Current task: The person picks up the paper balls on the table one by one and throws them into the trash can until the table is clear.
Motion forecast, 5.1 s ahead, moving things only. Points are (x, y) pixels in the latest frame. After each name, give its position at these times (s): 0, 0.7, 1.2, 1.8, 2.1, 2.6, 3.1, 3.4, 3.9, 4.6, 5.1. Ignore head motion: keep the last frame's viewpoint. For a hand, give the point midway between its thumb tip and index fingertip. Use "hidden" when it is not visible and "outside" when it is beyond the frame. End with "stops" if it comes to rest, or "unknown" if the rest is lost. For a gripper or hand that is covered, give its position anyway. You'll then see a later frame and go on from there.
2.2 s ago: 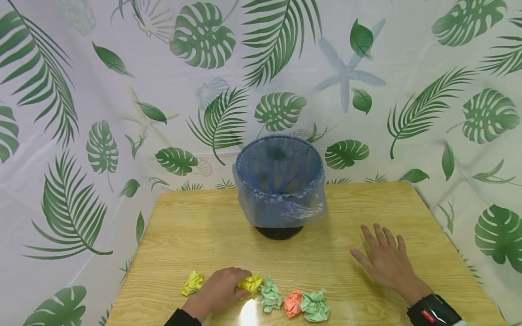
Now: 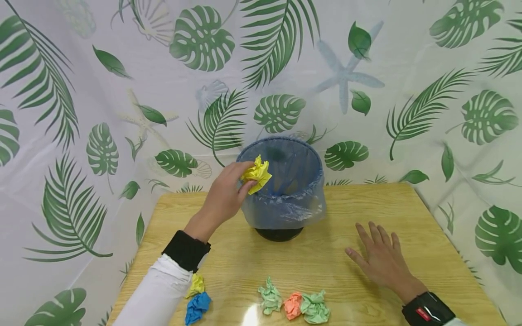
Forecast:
large yellow paper ball: (258, 175) (280, 177) hidden hidden hidden hidden hidden hidden hidden hidden hidden
left hand: (265, 173) (286, 175) (288, 177) (283, 178) (272, 181) (247, 198) (236, 223) unknown

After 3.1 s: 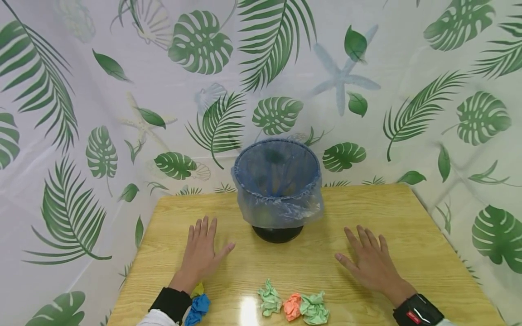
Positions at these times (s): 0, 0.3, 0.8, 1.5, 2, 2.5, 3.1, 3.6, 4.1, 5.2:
light green paper ball: (315, 309) (315, 309) (315, 309) (313, 308) (314, 308) (315, 302) (318, 263) (320, 228) (313, 190) (286, 180)
right hand: (342, 234) (340, 236) (320, 257) (310, 292) (311, 295) (314, 287) (319, 253) (324, 220) (318, 185) (292, 175)

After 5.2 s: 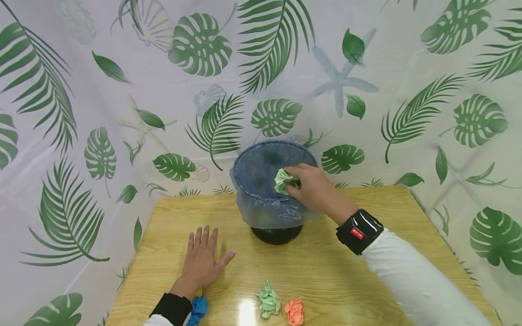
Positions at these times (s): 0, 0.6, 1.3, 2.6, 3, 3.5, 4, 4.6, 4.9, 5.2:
light green paper ball: (268, 300) (268, 300) (268, 300) (268, 300) (268, 300) (269, 300) (263, 295) (250, 245) (242, 224) (243, 203)
right hand: (291, 176) (289, 178) (320, 191) (337, 229) (338, 230) stops

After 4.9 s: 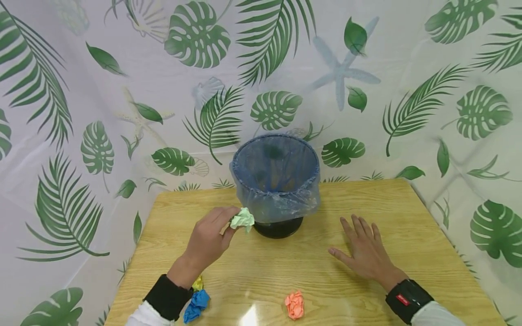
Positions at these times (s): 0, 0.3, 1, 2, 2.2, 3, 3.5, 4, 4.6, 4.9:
light green paper ball: (242, 219) (243, 198) (261, 167) hidden hidden hidden hidden hidden hidden hidden
left hand: (251, 213) (251, 194) (269, 165) (276, 170) (272, 169) (246, 201) (237, 222) unknown

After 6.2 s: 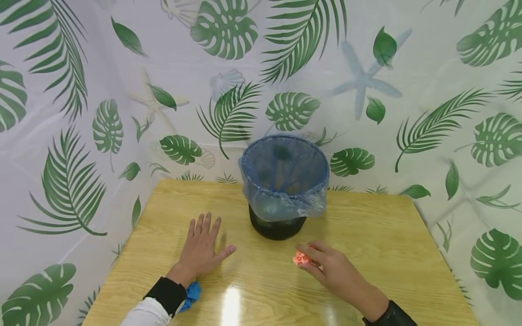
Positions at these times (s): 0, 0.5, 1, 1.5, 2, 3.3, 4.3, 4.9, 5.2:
orange paper ball: (301, 259) (315, 209) (317, 176) (300, 171) hidden (291, 192) stops
left hand: (237, 226) (238, 226) (237, 225) (237, 226) (236, 226) (234, 230) (212, 255) (210, 275) (214, 278)
right hand: (302, 248) (315, 206) (314, 175) (298, 169) (301, 172) (338, 229) unknown

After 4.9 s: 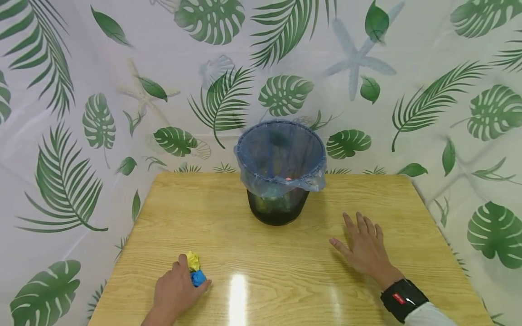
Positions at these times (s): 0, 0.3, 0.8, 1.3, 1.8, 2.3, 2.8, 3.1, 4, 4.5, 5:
blue paper ball: (197, 279) (200, 277) (209, 256) (229, 200) (270, 158) (275, 168) (280, 176) stops
left hand: (212, 263) (216, 266) (225, 247) (244, 196) (278, 158) (286, 161) (272, 172) (255, 180) (217, 223) (215, 238) (216, 244)

